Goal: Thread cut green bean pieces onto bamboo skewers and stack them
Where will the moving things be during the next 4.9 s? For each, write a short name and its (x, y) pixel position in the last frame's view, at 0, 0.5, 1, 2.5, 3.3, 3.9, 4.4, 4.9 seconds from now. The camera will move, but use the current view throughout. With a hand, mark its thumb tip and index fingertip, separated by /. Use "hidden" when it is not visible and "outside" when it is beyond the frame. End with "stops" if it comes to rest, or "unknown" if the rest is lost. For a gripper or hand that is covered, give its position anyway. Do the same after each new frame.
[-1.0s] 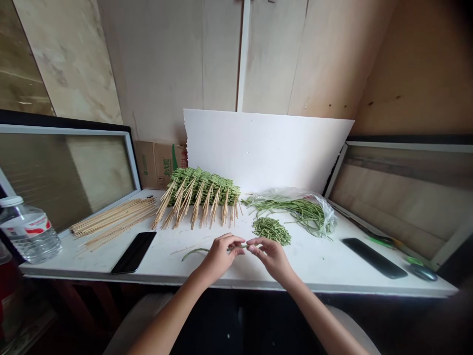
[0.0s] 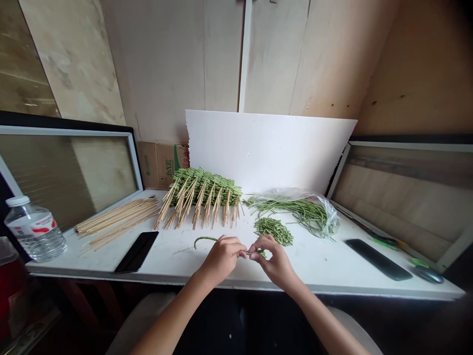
long green bean: (217, 240) (214, 243) (214, 246) (204, 255) (233, 252) (219, 243) (210, 248) (236, 247)
left hand: (240, 250)/(247, 258) (240, 247)/(248, 253) (244, 255)/(253, 263) (240, 247)/(246, 244) (244, 254)/(249, 245) (243, 257)/(250, 265) (235, 245)/(246, 244) (243, 250)/(249, 241)
right hand: (249, 252)/(250, 254) (249, 252)/(249, 251) (251, 259)/(252, 260) (261, 248)/(259, 246) (251, 253)/(248, 249) (249, 255)/(250, 260) (260, 245)/(256, 246) (252, 248)/(249, 247)

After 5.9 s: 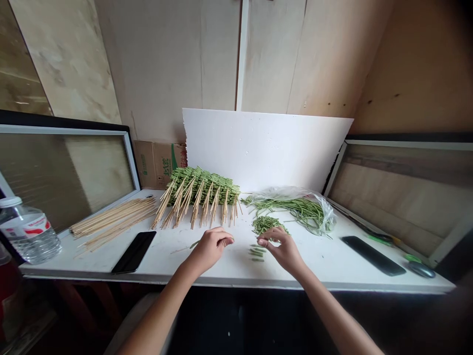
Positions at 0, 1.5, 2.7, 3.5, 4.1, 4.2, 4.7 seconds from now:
long green bean: (198, 243) (247, 259) (235, 237) (245, 249) (228, 245) (228, 247) (240, 250)
left hand: (230, 240)/(236, 244) (241, 256)/(248, 267) (234, 238)/(241, 236) (245, 251)/(248, 250) (239, 246)/(242, 248) (238, 246)/(243, 249) (245, 253)/(249, 238)
right hand: (259, 242)/(258, 244) (250, 257)/(250, 261) (263, 238)/(260, 239) (250, 249)/(249, 250) (254, 244)/(255, 244) (255, 245)/(255, 244) (250, 249)/(246, 246)

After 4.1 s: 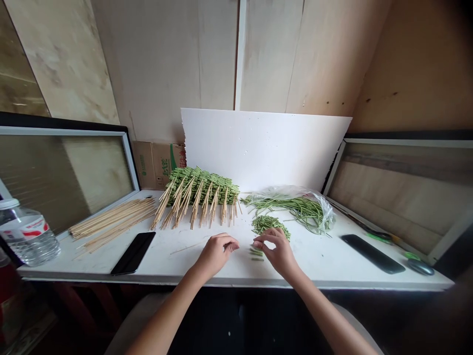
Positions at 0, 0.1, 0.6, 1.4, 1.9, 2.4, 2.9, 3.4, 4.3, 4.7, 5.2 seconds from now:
long green bean: (228, 245) (228, 247) (239, 250) (246, 256) (229, 244) (241, 246) hidden hidden hidden hidden hidden
bamboo skewer: (188, 248) (188, 248) (188, 248) (188, 248) (188, 248) (188, 248) (196, 245) (197, 227) (255, 226) (250, 228) (249, 225)
cut green bean piece: hidden hidden hidden hidden hidden hidden (252, 241) (262, 229) (282, 220) (281, 221) (280, 217)
left hand: (238, 245)/(241, 248) (238, 245)/(242, 249) (244, 252)/(248, 237) (246, 254)/(247, 265) (234, 231)/(235, 241) (244, 241)/(243, 246) (191, 248)/(190, 245) (193, 240)/(195, 239) (219, 229)/(219, 233) stops
right hand: (254, 243)/(254, 244) (254, 244)/(254, 243) (249, 248)/(245, 245) (248, 252)/(249, 259) (253, 246)/(253, 245) (245, 249)/(242, 247) (252, 244)/(251, 245) (266, 233)/(262, 232) (285, 223)/(281, 220) stops

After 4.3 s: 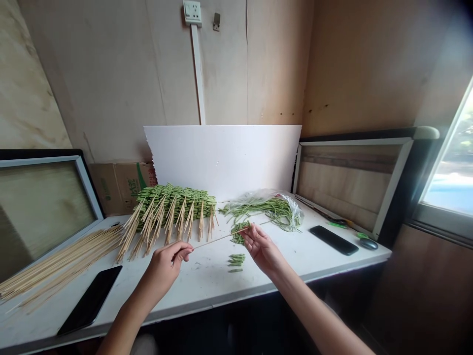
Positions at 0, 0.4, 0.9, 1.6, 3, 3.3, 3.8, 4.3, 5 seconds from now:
bamboo skewer: (222, 238) (217, 241) (216, 238) (216, 241) (216, 253) (217, 256) (211, 248) stops
cut green bean piece: (249, 226) (249, 227) (247, 223) (247, 224) (230, 243) (228, 247) (221, 244) stops
cut green bean piece: hidden hidden hidden hidden hidden hidden (236, 256) (238, 246) (252, 226)
left hand: (189, 248)/(191, 252) (187, 249)/(191, 254) (187, 249)/(190, 253) (185, 249)/(191, 254) (195, 265)/(205, 268) (201, 265)/(207, 275) (198, 253)/(201, 261) stops
right hand: (252, 228)/(249, 226) (251, 230)/(249, 227) (251, 229)/(248, 225) (248, 230)/(247, 226) (230, 248)/(231, 249) (228, 253)/(227, 251) (237, 257)/(235, 260) (237, 245)/(237, 244) (253, 226)/(251, 225)

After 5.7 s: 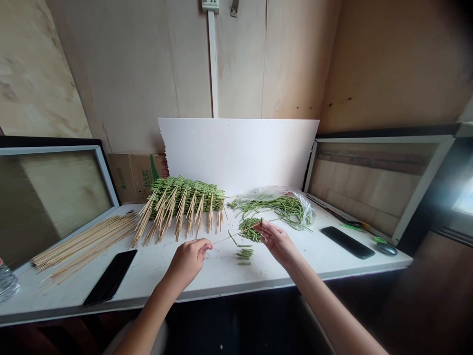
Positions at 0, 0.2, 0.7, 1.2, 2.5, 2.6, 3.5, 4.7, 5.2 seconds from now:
cut green bean piece: (262, 224) (261, 224) (255, 229) (240, 239) (233, 233) (233, 233) (233, 237) (233, 237) (236, 240)
cut green bean piece: hidden hidden hidden hidden (261, 221) (262, 220) (260, 222) (255, 228) (238, 238)
left hand: (206, 246)/(211, 252) (204, 247)/(211, 251) (204, 250)/(213, 251) (209, 252)/(218, 253) (204, 243)/(209, 248) (204, 244)/(210, 248) (203, 246)/(211, 249) (194, 250)/(208, 247) (196, 250)/(210, 249)
right hand: (264, 222)/(260, 224) (262, 223)/(259, 224) (255, 229)/(252, 230) (242, 241)/(240, 243) (265, 222)/(260, 223) (265, 221)/(260, 222) (263, 223)/(261, 224) (257, 226)/(254, 228) (246, 236)/(243, 238)

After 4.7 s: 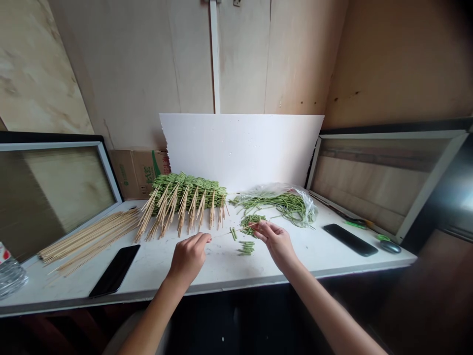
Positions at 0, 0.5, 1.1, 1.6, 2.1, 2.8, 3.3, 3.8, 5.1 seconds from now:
cut green bean piece: (257, 225) (240, 234) (237, 228) stops
cut green bean piece: hidden hidden hidden (246, 250) (252, 232) (263, 219) (264, 218) (264, 218) (264, 222)
left hand: (196, 245)/(210, 243) (199, 246)/(212, 245) (204, 242)/(211, 242) (205, 242)/(212, 243) (203, 239)/(210, 242) (204, 239)/(210, 242) (204, 240)/(212, 242) (203, 241)/(212, 243) (200, 242)/(210, 244)
right hand: (260, 222)/(256, 224) (248, 232)/(246, 234) (246, 236)/(243, 235) (249, 250)/(246, 254) (250, 234)/(249, 235) (265, 218)/(260, 220) (265, 218)/(261, 220) (265, 218)/(261, 220) (264, 222)/(263, 224)

